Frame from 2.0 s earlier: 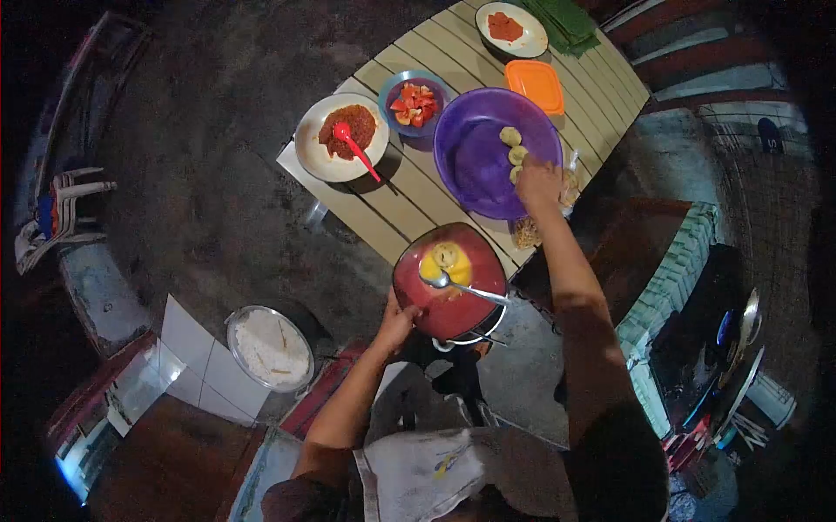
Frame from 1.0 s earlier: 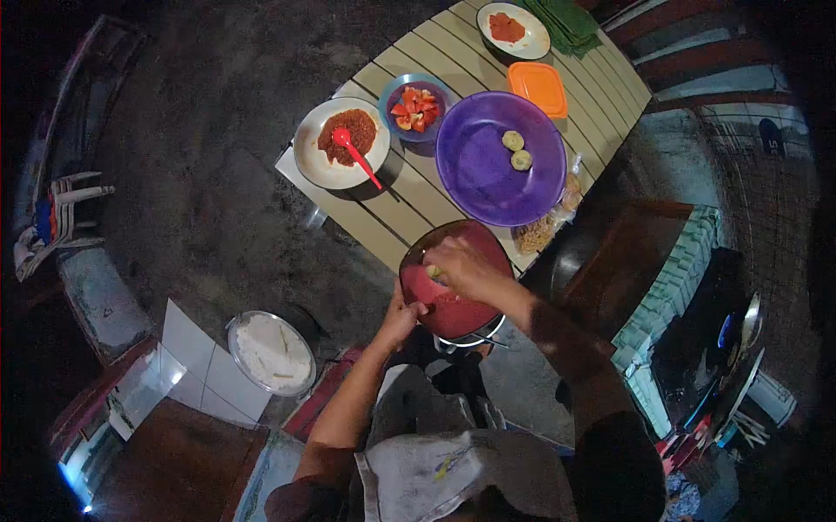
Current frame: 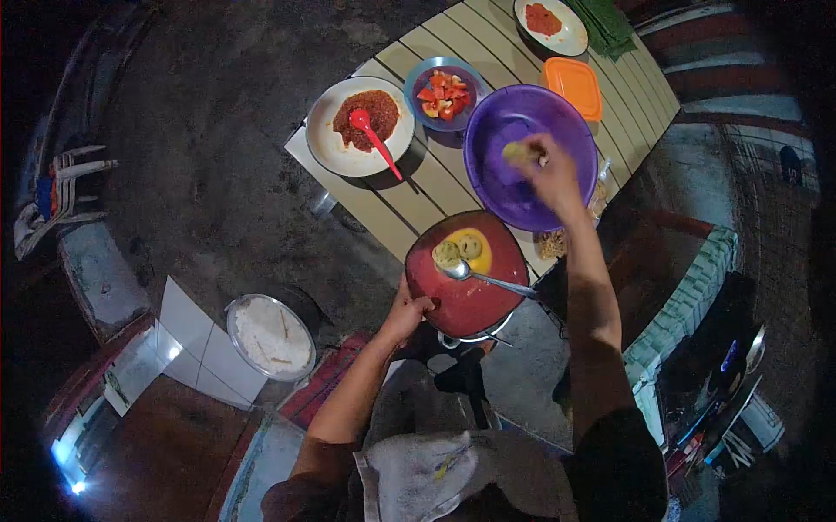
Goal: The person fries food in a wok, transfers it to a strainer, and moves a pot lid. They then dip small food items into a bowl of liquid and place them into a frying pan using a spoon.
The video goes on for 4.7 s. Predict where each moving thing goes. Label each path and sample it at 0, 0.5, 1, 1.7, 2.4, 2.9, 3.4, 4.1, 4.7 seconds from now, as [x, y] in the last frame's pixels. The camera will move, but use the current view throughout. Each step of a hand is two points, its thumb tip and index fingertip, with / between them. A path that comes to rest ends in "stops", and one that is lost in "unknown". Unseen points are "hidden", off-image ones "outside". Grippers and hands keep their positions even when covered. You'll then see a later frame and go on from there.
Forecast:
red square bowl: [466, 273] [462, 291] [451, 296] [489, 345] [628, 482] [630, 518] outside outside [630, 496]
metal spoon: [486, 278] [481, 299] [473, 302] [503, 351] [654, 507] outside outside outside [645, 493]
round potato patty: [469, 245] [470, 264] [460, 269] [498, 322] [638, 477] [635, 516] outside outside [620, 501]
round potato patty: [447, 253] [444, 274] [435, 278] [469, 328] [613, 483] [615, 521] outside outside [624, 498]
round potato patty: [516, 154] [452, 253] [443, 257] [482, 307] [636, 479] [639, 519] outside outside [642, 494]
round potato patty: [552, 162] [552, 162] [547, 161] [520, 326] [659, 480] [655, 521] outside outside [642, 502]
left hand: [430, 305]/[419, 268] [426, 321]/[418, 289] [415, 326]/[408, 293] [454, 383]/[442, 335] [586, 507]/[596, 480] outside/[605, 515] outside outside [606, 519]/[614, 488]
right hand: [512, 164]/[522, 150] [515, 191]/[512, 174] [549, 163]/[547, 146] [529, 335]/[536, 315] [660, 512]/[664, 508] outside outside outside [655, 495]/[653, 491]

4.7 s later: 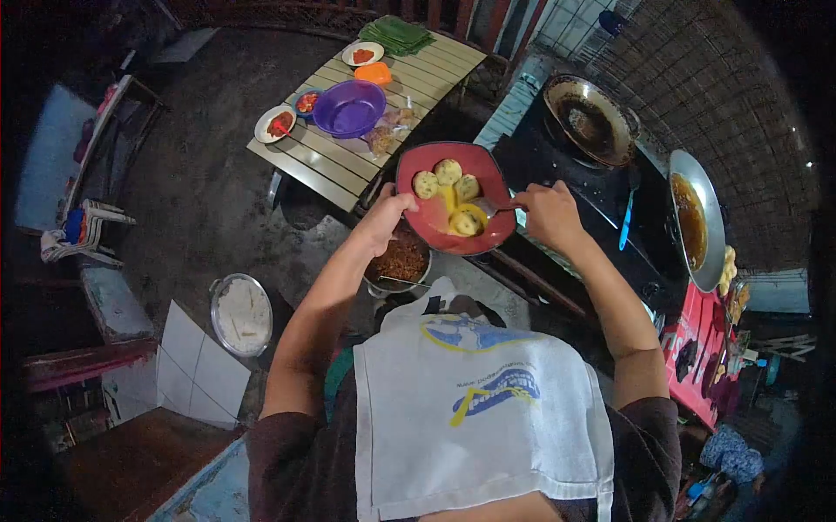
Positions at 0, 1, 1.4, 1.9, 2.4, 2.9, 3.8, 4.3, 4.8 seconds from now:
red square bowl: [456, 198] [494, 193] [491, 181] [489, 188] [487, 176] [494, 183] [493, 171] [473, 156] [517, 116]
metal spoon: [498, 206] [527, 203] [550, 188] [521, 199] [542, 182] [517, 183] [527, 176] [505, 178] [565, 137]
round potato patty: [465, 223] [494, 211] [497, 202] [491, 213] [482, 192] [491, 203] [502, 194] [475, 187] [536, 125]
round potato patty: [426, 184] [464, 181] [461, 171] [459, 177] [459, 167] [467, 172] [466, 161] [447, 149] [495, 108]
round potato patty: [448, 172] [486, 175] [489, 166] [479, 167] [483, 161] [488, 164] [486, 152] [465, 139] [514, 101]
round potato patty: [466, 187] [504, 188] [507, 183] [497, 179] [502, 174] [508, 173] [504, 167] [484, 154] [530, 116]
left hand: [413, 205]/[410, 184] [463, 203]/[446, 188] [463, 195]/[443, 178] [462, 200]/[442, 186] [459, 192]/[441, 176] [464, 194]/[448, 182] [467, 185]/[446, 172] [448, 170]/[429, 161] [491, 127]/[475, 118]
right hand: [528, 211]/[517, 206] [554, 203]/[543, 198] [587, 201]/[577, 192] [548, 199]/[539, 194] [578, 193]/[568, 185] [548, 187]/[540, 183] [552, 180]/[550, 178] [529, 179]/[519, 176] [591, 145]/[583, 139]

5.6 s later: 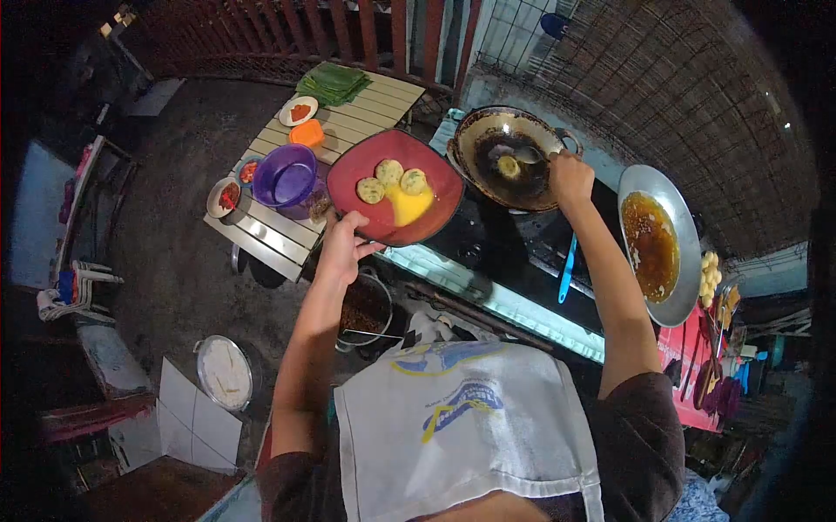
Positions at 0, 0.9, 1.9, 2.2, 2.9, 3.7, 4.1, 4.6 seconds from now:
red square bowl: [395, 188] [390, 224] [383, 222] [379, 217] [380, 209] [386, 206] [390, 208] [396, 206]
metal spoon: [536, 157] [430, 222] [427, 225] [420, 226] [421, 215] [429, 199] [436, 220] [434, 231]
round potato patty: [371, 191] [364, 220] [355, 217] [351, 214] [353, 205] [357, 204] [362, 204] [367, 203]
round potato patty: [389, 172] [384, 208] [373, 204] [370, 201] [371, 193] [374, 189] [379, 190] [385, 189]
round potato patty: [413, 181] [412, 243] [398, 239] [390, 249] [394, 243] [400, 234] [403, 236] [406, 241]
left hand: [363, 216]/[354, 200] [355, 242]/[352, 224] [351, 241]/[341, 227] [347, 236]/[338, 223] [350, 229]/[338, 216] [358, 227]/[343, 213] [364, 228]/[345, 217] [370, 227]/[352, 213]
right hand: [558, 165]/[558, 164] [461, 220]/[460, 217] [460, 218]/[454, 211] [465, 221]/[452, 214] [463, 212]/[454, 205] [471, 205]/[460, 195] [465, 213]/[459, 211] [462, 229]/[458, 224]

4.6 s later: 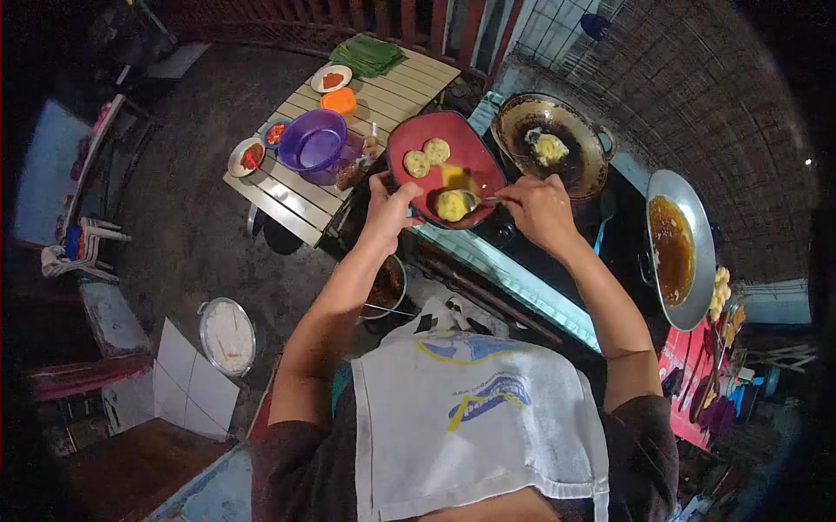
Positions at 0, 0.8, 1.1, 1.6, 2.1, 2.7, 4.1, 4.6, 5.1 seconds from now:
red square bowl: [445, 170] [460, 159] [458, 161] [465, 175] [464, 213] [461, 204] [458, 194] [458, 187] [454, 186]
metal spoon: [481, 200] [579, 170] [576, 153] [559, 142] [495, 202] [502, 189] [499, 206] [505, 182] [491, 195]
round potato patty: [417, 163] [434, 157] [432, 158] [439, 169] [440, 202] [433, 192] [453, 191] [451, 181] [449, 181]
round potato patty: [436, 151] [450, 146] [448, 147] [461, 158] [469, 218] [472, 222] [467, 220] [470, 204] [460, 213]
round potato patty: [452, 206] [562, 162] [554, 162] [554, 162] [554, 162] [554, 162] hidden hidden hidden
left hand: [419, 187]/[397, 173] [431, 178]/[416, 170] [429, 180]/[415, 171] [429, 186]/[419, 178] [424, 209]/[419, 200] [426, 203]/[410, 192] [424, 195]/[409, 189] [428, 190]/[407, 181] [427, 189]/[404, 182]
right hand: [509, 201]/[505, 195] [598, 174]/[596, 174] [595, 160]/[596, 162] [593, 161]/[591, 155] [535, 200]/[525, 194] [540, 199]/[533, 193] [527, 207]/[524, 202] [546, 195]/[539, 184] [529, 200]/[525, 197]

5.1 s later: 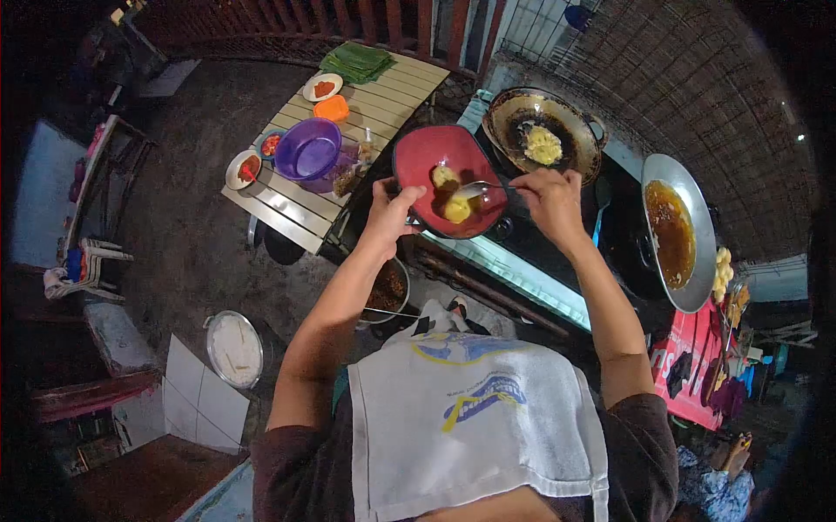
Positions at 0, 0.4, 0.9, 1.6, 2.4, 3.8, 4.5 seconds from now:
red square bowl: [449, 181] [455, 176] [452, 185] [455, 179] [461, 152] [463, 169] [458, 194]
metal spoon: [486, 188] [505, 169] [486, 198] [487, 196] [577, 152] [578, 141] [495, 201]
round potato patty: [444, 177] [450, 172] [450, 184] [464, 181] [481, 162] [484, 181] [470, 221]
round potato patty: [457, 209] [468, 192] [457, 210] [459, 206] [558, 142] [555, 149] hidden
left hand: [422, 186]/[400, 182] [430, 181]/[405, 177] [430, 191]/[405, 184] [437, 189]/[409, 179] [434, 163]/[419, 161] [430, 177]/[414, 173] [430, 190]/[409, 187]
right hand: [523, 191]/[519, 188] [538, 178]/[534, 175] [514, 192]/[512, 192] [510, 198]/[510, 195] [599, 156]/[598, 155] [604, 153]/[603, 150] [528, 203]/[523, 201]

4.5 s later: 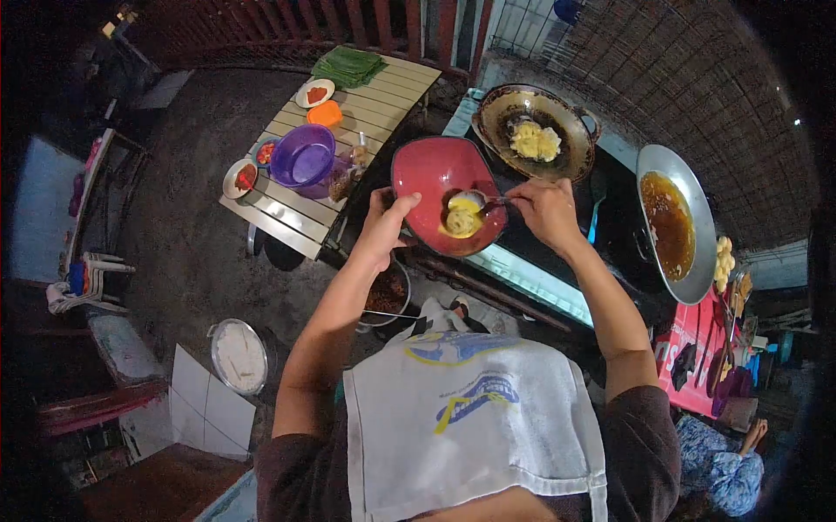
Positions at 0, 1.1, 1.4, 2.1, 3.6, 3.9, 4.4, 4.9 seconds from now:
red square bowl: [448, 196] [453, 188] [459, 190] stops
metal spoon: [486, 201] [495, 180] [494, 191] [501, 174] [502, 204] [501, 202] [500, 207] [493, 214]
round potato patty: [461, 222] [472, 204] [471, 207] [478, 209] [479, 214] [482, 211] [472, 221] [467, 221]
left hand: [418, 193]/[399, 191] [429, 189]/[402, 184] [436, 192]/[408, 186] [440, 192]/[408, 183] stops
right hand: [519, 201]/[514, 199] [538, 195]/[529, 185] [524, 189]/[519, 182] [536, 180]/[531, 175] [545, 209]/[539, 201] [543, 203]/[537, 197] [531, 208]/[527, 204] [520, 216]/[518, 211]

